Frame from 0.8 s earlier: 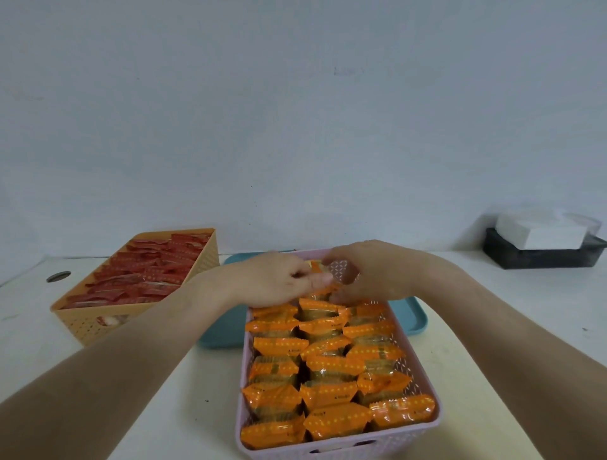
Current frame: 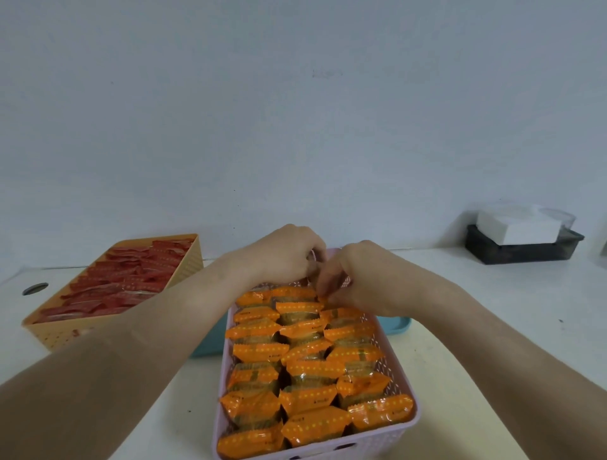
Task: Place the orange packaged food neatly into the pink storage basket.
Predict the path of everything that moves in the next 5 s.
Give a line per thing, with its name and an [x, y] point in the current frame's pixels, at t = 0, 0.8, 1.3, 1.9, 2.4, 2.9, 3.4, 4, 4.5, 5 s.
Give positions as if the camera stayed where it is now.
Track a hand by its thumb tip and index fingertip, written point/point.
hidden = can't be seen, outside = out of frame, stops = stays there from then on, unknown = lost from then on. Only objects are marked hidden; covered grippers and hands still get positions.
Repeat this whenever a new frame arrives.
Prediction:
pink storage basket: [311, 365] [311, 365] [311, 365] [311, 365] [311, 365] [311, 365] [311, 365] [340, 347] [389, 305] [383, 307]
orange snack packet: hidden hidden [298, 253] [313, 239] [295, 262] [292, 280] [311, 268] [384, 244] stops
orange snack packet: hidden hidden [290, 273] [285, 266] [252, 233] [253, 250] [263, 279] [330, 256] stops
orange snack packet: hidden hidden hidden hidden hidden hidden hidden hidden [302, 301] [295, 283]
left hand: [320, 263]/[326, 269] [312, 290]/[295, 309] [280, 253]/[271, 261] [280, 268]/[276, 253] [261, 248]/[249, 218] [276, 260]/[272, 238] [274, 275]/[281, 263] [265, 289]/[276, 287] [279, 289]/[284, 267] [287, 277]/[281, 272]
right hand: [325, 296]/[312, 296] [307, 287]/[300, 283] [317, 261]/[314, 237] [327, 231]/[320, 232] [280, 248]/[283, 247] [302, 260]/[294, 258] [308, 256]/[301, 258] [329, 276]/[343, 242] [410, 257]/[390, 261] [411, 252]/[393, 248]

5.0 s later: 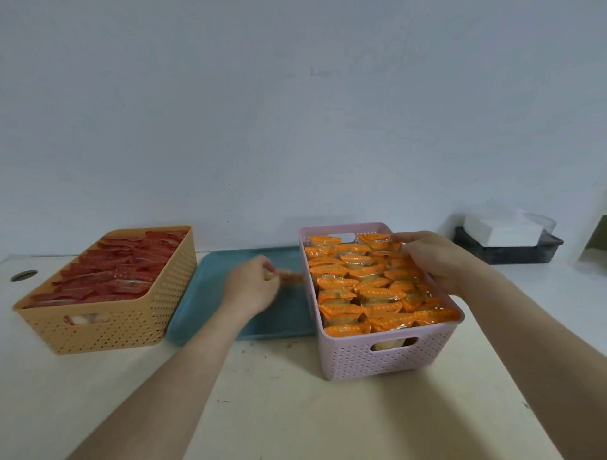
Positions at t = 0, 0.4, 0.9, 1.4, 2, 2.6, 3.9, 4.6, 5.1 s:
pink storage basket: [372, 304] [364, 309] [358, 317] [360, 321] [360, 316] [323, 269] [346, 266] stops
yellow basket of red packets: [112, 287] [112, 287] [112, 287] [112, 287] [112, 287] [112, 287] [112, 287] [130, 246] [230, 273]
orange snack packet: [287, 277] [325, 232] [346, 238] [344, 245] [344, 253] [344, 253] hidden hidden hidden
left hand: [279, 271]/[273, 266] [331, 205]/[324, 214] [365, 215]/[338, 229] [339, 244]/[339, 250] [359, 391]/[330, 288] [306, 309]/[300, 251] [18, 272]/[1, 260] [33, 267]/[64, 282] [164, 276]/[183, 275]
right hand: [400, 250]/[383, 246] [400, 255]/[380, 254] [390, 253]/[370, 255] [383, 255]/[374, 229] [409, 285]/[399, 298] [375, 254]/[357, 260] [173, 274]/[162, 276] [179, 239]/[165, 252] [269, 269]/[254, 268]

